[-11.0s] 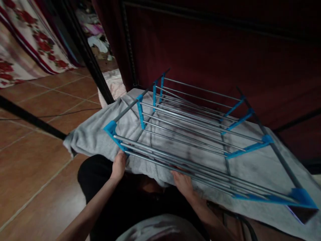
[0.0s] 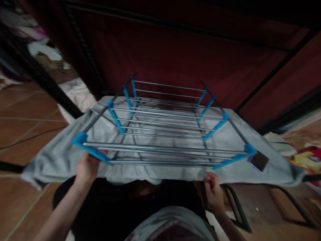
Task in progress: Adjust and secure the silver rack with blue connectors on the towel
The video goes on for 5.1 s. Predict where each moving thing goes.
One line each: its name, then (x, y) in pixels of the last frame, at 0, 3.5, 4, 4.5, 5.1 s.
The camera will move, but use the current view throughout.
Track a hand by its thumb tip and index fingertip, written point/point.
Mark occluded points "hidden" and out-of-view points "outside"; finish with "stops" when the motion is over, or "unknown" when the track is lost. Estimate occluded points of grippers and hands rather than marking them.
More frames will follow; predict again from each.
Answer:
right hand: (206, 181)/(205, 176) (232, 155)/(224, 156) unknown

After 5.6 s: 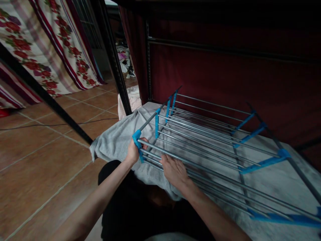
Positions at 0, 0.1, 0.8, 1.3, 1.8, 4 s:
left hand: (139, 136)/(147, 148) (139, 136)/(147, 148) (139, 136)/(147, 149) (141, 137)/(149, 146) (141, 124)/(151, 135) (147, 130)/(148, 137)
right hand: (163, 161)/(162, 162) (162, 161)/(162, 162) (163, 161)/(162, 161) (162, 168)/(158, 158) (166, 154)/(166, 155) (165, 157)/(164, 153)

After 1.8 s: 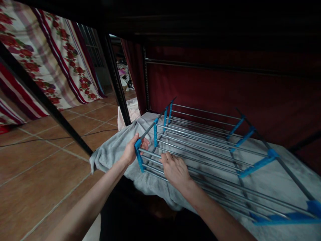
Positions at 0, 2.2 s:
silver rack with blue connectors: (201, 150) (197, 144)
left hand: (139, 132)/(149, 143) (146, 138)/(147, 144)

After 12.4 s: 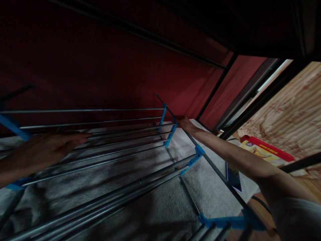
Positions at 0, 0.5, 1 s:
silver rack with blue connectors: (120, 164) (122, 174) (106, 184)
left hand: (80, 142)/(87, 138) (86, 140)/(92, 136) (47, 131)/(60, 122)
right hand: (174, 120)/(174, 122) (167, 118)/(165, 113) (124, 138)/(119, 135)

